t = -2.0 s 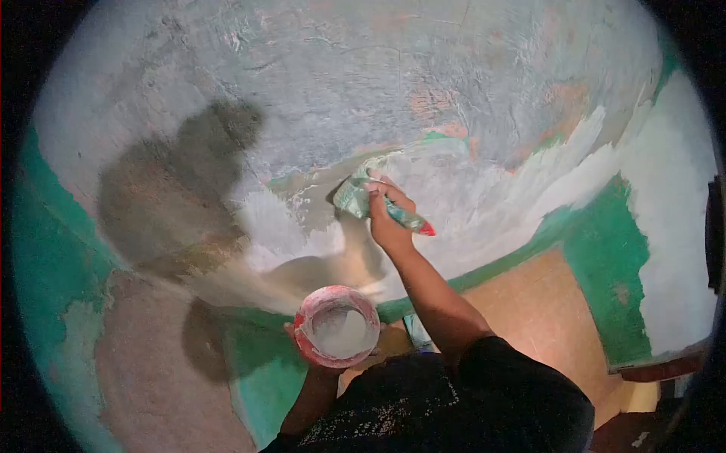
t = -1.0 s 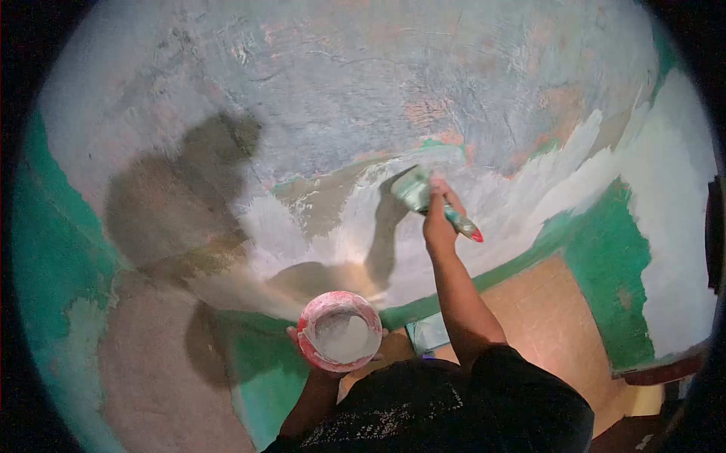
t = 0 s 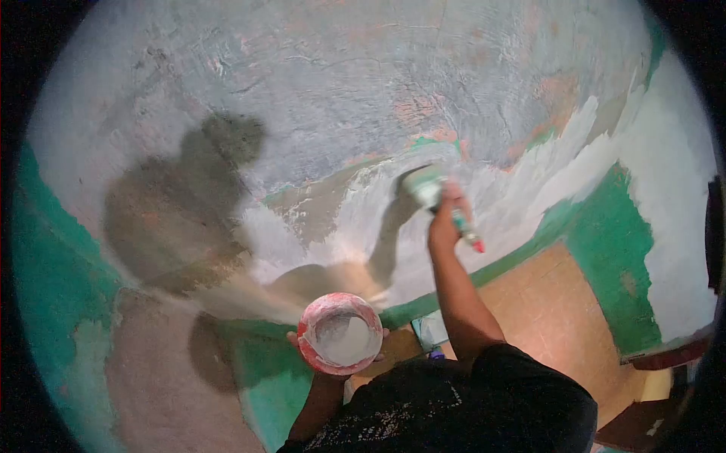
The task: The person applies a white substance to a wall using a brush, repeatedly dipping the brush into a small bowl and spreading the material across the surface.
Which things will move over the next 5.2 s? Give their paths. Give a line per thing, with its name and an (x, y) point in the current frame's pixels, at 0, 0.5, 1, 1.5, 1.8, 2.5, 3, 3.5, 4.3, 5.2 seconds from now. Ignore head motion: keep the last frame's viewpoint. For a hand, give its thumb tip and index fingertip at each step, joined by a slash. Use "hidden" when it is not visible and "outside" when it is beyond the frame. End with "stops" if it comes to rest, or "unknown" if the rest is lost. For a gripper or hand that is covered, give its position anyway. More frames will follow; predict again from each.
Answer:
green paintbrush with red tip: (444, 204) (440, 195) (397, 199) (362, 228) (370, 215) (393, 220) (370, 237) (377, 218) (338, 317) (393, 276)
small red paint bowl: (339, 333) (341, 332) (325, 339) (317, 342) (309, 345) (315, 339) (329, 336) (323, 341) (334, 322) (334, 317)
left hand: (289, 336)/(339, 305) (289, 332)/(342, 302) (280, 341)/(324, 313) (271, 349)/(307, 314) (263, 356)/(293, 317) (267, 349)/(294, 314) (282, 334)/(328, 308) (281, 344)/(324, 315) (283, 313)/(323, 290) (286, 310)/(339, 286)
right hand: (445, 188)/(439, 185) (445, 180)/(438, 172) (395, 185)/(394, 177) (361, 217)/(355, 211) (369, 201)/(364, 193) (381, 210)/(389, 183) (359, 234)/(351, 209) (362, 209)/(369, 190) (343, 332)/(329, 321) (395, 262)/(386, 254)

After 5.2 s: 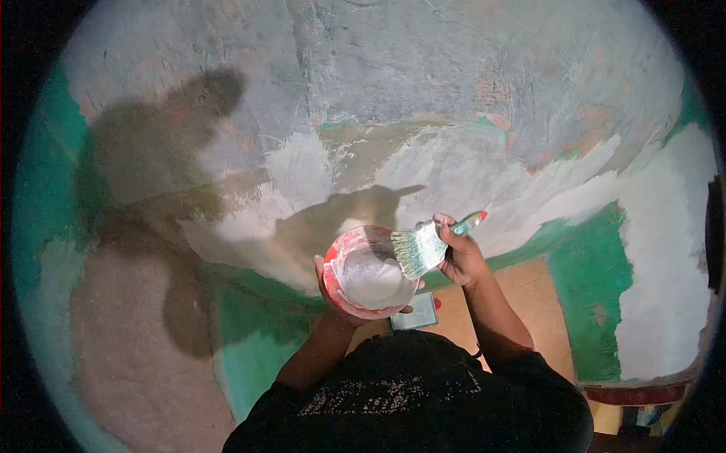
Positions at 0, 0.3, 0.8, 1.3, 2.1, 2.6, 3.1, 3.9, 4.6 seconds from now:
green paintbrush with red tip: (436, 240) (441, 252) (485, 185) (410, 182) (436, 176) (425, 183) (436, 193) (453, 174) (391, 185)
small red paint bowl: (370, 272) (367, 270) (352, 268) (338, 275) (341, 281) (347, 281) (351, 281) (354, 282) (359, 284)
left hand: (313, 256)/(383, 238) (310, 256)/(376, 238) (295, 259)/(360, 236) (281, 271)/(339, 241) (284, 278)/(346, 249) (286, 278)/(354, 248) (293, 276)/(360, 249) (294, 277)/(361, 248) (302, 280)/(361, 252)
right hand: (443, 226)/(431, 217) (453, 238)/(432, 228) (486, 177)/(490, 174) (407, 175)/(415, 173) (429, 168)/(438, 167) (416, 178)/(425, 177) (427, 184)/(433, 180) (446, 159)/(453, 156) (382, 178)/(381, 172)

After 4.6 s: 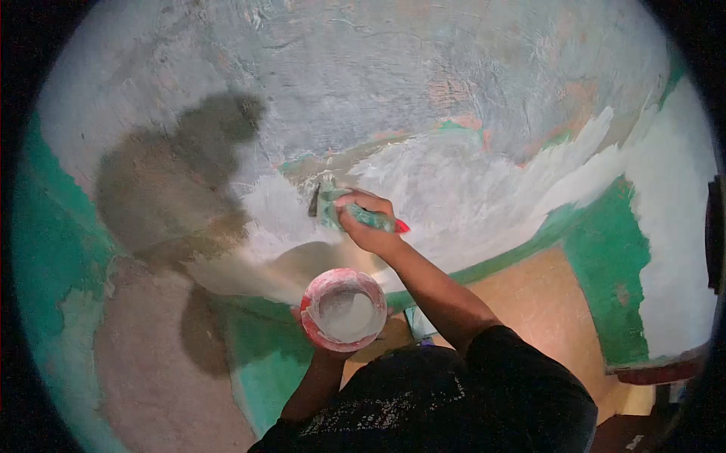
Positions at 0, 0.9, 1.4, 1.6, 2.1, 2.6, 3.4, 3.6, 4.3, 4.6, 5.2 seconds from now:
green paintbrush with red tip: (356, 213) (353, 204) (345, 227) (388, 206) (375, 202) (373, 210) (371, 232) (370, 217) (363, 239) (358, 228) (361, 242)
small red paint bowl: (343, 309) (327, 315) (318, 317) (315, 320) (313, 320) (319, 323) (301, 333) (300, 334) (303, 335) (303, 334) (309, 337)
left hand: (289, 310)/(342, 278) (277, 317)/(321, 284) (270, 318)/(320, 289) (268, 317)/(317, 288) (264, 320)/(297, 287) (272, 323)/(306, 294) (260, 328)/(303, 305) (259, 332)/(298, 305) (262, 341)/(295, 309) (260, 335)/(305, 308) (266, 337)/(309, 310)
right hand: (346, 208)/(344, 203) (341, 194)/(339, 186) (335, 216)/(332, 208) (380, 194)/(380, 188) (364, 195)/(361, 186) (361, 200)/(358, 192) (362, 220)/(361, 214) (357, 204)/(358, 194) (357, 232)/(354, 223) (348, 216)/(345, 208) (354, 234)/(351, 226)

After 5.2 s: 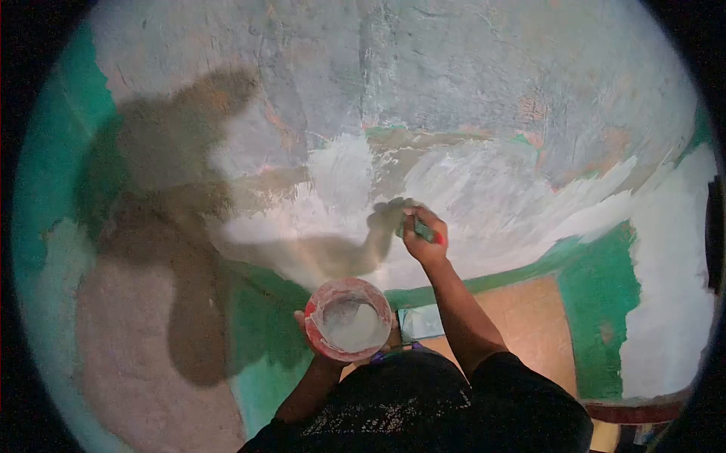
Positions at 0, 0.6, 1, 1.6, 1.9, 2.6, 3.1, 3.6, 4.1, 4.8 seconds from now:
green paintbrush with red tip: (417, 226) (448, 211) (445, 220) (454, 214) (427, 223) (490, 216) (461, 222) (440, 228) (412, 216) (489, 238)
small red paint bowl: (348, 319) (345, 319) (350, 319) (344, 323) (347, 322) (387, 313) (396, 314) (372, 326) (376, 325) (422, 307)
left hand: (295, 314)/(354, 289) (294, 308)/(350, 290) (300, 311)/(347, 285) (296, 316)/(346, 288) (295, 316)/(349, 291) (322, 314)/(388, 279) (331, 306)/(400, 280) (319, 329)/(376, 295) (317, 337)/(373, 292) (359, 297)/(431, 268)
right hand: (412, 217)/(410, 209) (440, 198)/(441, 191) (437, 208)/(437, 200) (445, 201)/(446, 194) (419, 211)/(419, 205) (485, 203)/(485, 197) (452, 211)/(453, 207) (431, 220)/(433, 205) (404, 207)/(411, 187) (478, 265)/(469, 244)

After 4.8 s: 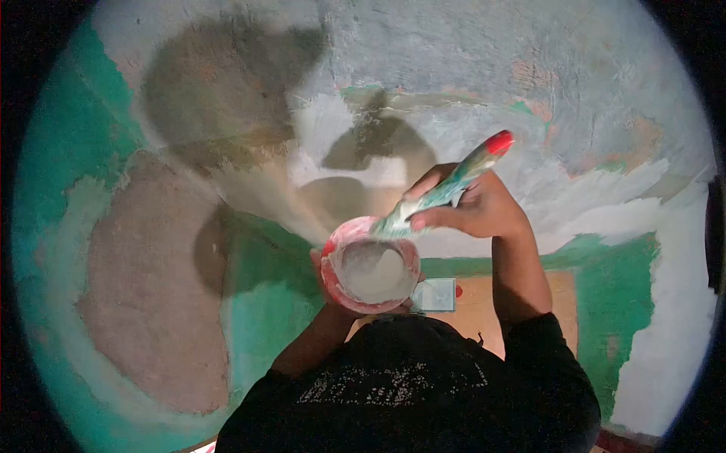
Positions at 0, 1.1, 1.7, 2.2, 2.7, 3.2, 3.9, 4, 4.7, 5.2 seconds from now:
green paintbrush with red tip: (437, 196) (398, 238) (439, 203) (450, 233) (440, 242) (402, 224) (391, 184) (389, 196) (398, 191) (389, 198)
small red paint bowl: (370, 265) (388, 243) (369, 239) (372, 238) (350, 238) (309, 240) (291, 243) (293, 243) (299, 248) (304, 250)
left hand: (308, 245)/(385, 225) (328, 225)/(401, 209) (317, 222)/(388, 209) (316, 218)/(384, 206) (299, 227)/(357, 208) (258, 242)/(303, 210) (249, 249)/(292, 216) (251, 247)/(294, 214) (255, 249)/(303, 217) (260, 252)/(310, 221)
right hand: (418, 225)/(413, 200) (403, 254)/(388, 241) (448, 186)/(429, 181) (462, 225)/(448, 213) (439, 255)/(441, 239) (400, 235)/(396, 233) (384, 181)/(387, 170) (381, 187)/(381, 181) (389, 188)/(391, 181) (383, 199)/(381, 189)

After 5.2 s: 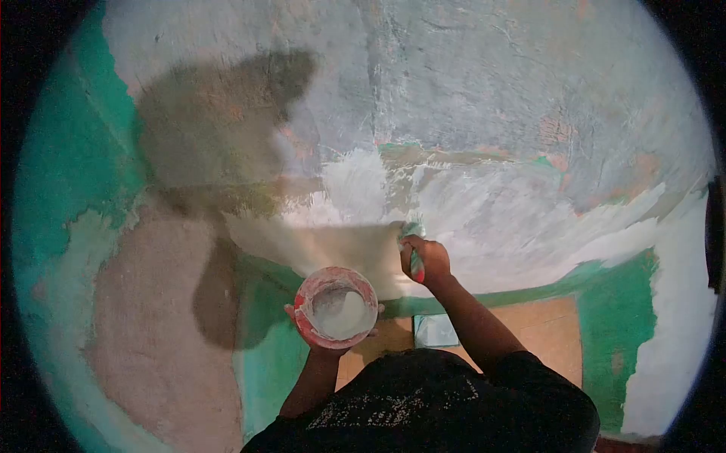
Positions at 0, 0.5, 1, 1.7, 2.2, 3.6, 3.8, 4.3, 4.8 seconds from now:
green paintbrush with red tip: (413, 249) (428, 240) (429, 251) (455, 241) (428, 217) (479, 215) (428, 218) (486, 220) (390, 216)
small red paint bowl: (336, 307) (349, 309) (357, 315) (357, 318) (346, 322) (345, 328) (338, 329) stops
left hand: (288, 308)/(341, 276) (298, 309)/(354, 280) (300, 311)/(365, 283) (302, 316)/(364, 286) (294, 324)/(344, 292) (296, 329)/(347, 299) (287, 347)/(322, 306) (288, 340)/(321, 307) (289, 340)/(331, 304)
right hand: (407, 250)/(404, 240) (421, 240)/(416, 231) (418, 247)/(414, 245) (453, 242)/(468, 215) (420, 211)/(441, 179) (479, 210)/(489, 183) (430, 212)/(444, 183) (489, 211)/(497, 194) (388, 213)/(396, 178)

